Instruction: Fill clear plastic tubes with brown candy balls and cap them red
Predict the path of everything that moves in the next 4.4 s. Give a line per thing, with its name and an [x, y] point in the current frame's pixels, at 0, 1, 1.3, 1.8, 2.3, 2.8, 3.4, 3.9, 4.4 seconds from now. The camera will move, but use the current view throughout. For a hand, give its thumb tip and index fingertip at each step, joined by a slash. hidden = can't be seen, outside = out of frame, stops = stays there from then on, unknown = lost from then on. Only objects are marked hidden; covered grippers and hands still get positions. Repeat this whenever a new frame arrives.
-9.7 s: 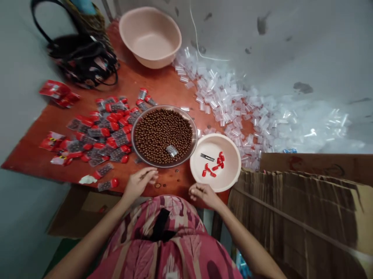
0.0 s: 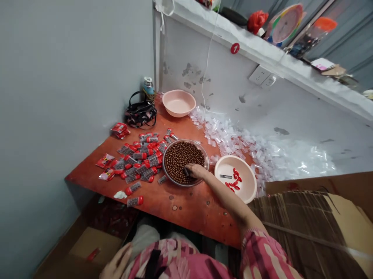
clear plastic tube: [188, 170] [184, 158] [195, 158] [183, 163] [190, 159] [194, 159] [191, 161] [196, 162] [199, 161]
left hand: [130, 244]/[135, 237] [181, 160]/[183, 156] [177, 164]/[177, 160] [176, 164]/[177, 157] [187, 162]/[190, 159] [192, 160]/[193, 157] [191, 162]/[191, 159] [196, 162]/[195, 160] [195, 155]/[200, 156]
right hand: [190, 175]/[186, 169] [183, 160]/[183, 156] [192, 160]/[190, 161] [186, 163]/[186, 159] [194, 160]/[192, 156] [198, 160]/[196, 154] [238, 175]/[236, 174] [235, 174]/[235, 175] [223, 166]/[222, 162]

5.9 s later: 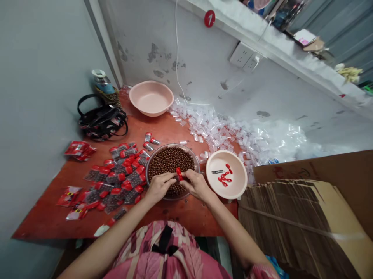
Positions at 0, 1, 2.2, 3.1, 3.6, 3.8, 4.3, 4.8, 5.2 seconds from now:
clear plastic tube: hidden hidden [185, 142] [173, 166] [169, 175] [175, 173] [183, 179] [175, 173] [189, 180]
left hand: [175, 179]/[179, 174] [177, 175]/[178, 172] [151, 160]/[151, 154] [158, 185]/[159, 179] [168, 181]/[166, 169] [174, 177]/[174, 168] [180, 179]/[181, 174] [176, 173]/[175, 169] [189, 179]/[189, 176]
right hand: [182, 181]/[181, 177] [174, 184]/[182, 165] [185, 140]/[186, 140] [173, 169]/[172, 168] [172, 177]/[170, 170] [180, 175]/[177, 169] [187, 181]/[183, 176] [205, 170]/[204, 165] [232, 178]/[229, 178]

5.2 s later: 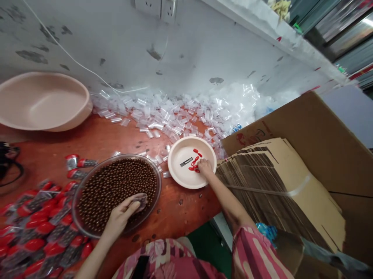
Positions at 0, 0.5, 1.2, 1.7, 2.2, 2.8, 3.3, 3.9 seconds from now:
clear plastic tube: [140, 201] [153, 203] [110, 247] [97, 246] [101, 227] [104, 229] [53, 229] [37, 214]
red plastic cap: hidden [179, 177] [120, 236] [102, 242] [107, 216] [107, 219] [63, 218] hidden
left hand: [138, 203]/[141, 195] [150, 205]/[156, 196] [109, 254]/[121, 237] [96, 249]/[108, 231] [96, 227]/[107, 209] [101, 227]/[109, 212] [50, 234]/[55, 219] [40, 231]/[38, 217]
right hand: [200, 165]/[199, 166] [174, 185]/[172, 178] [123, 243]/[124, 226] [107, 250]/[104, 240] [115, 228]/[111, 209] [105, 220]/[98, 222] [95, 164]/[99, 159] [111, 153]/[112, 152]

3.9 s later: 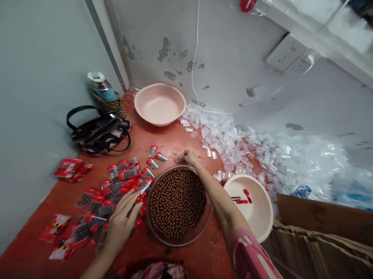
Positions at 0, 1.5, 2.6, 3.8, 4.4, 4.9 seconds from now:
clear plastic tube: [180, 158] [177, 215] [199, 220] [212, 228] [196, 246] [191, 258]
red plastic cap: hidden hidden hidden [233, 209] [210, 252] [198, 256]
left hand: [140, 206]/[141, 193] [160, 245]/[162, 225] [195, 223]/[193, 209] [212, 232]/[211, 217] [194, 253]/[196, 235] [189, 262]/[195, 249]
right hand: [182, 158]/[182, 157] [176, 227]/[175, 208] [211, 223]/[207, 218] [231, 216]/[229, 203] [214, 263]/[208, 242] [199, 268]/[194, 250]

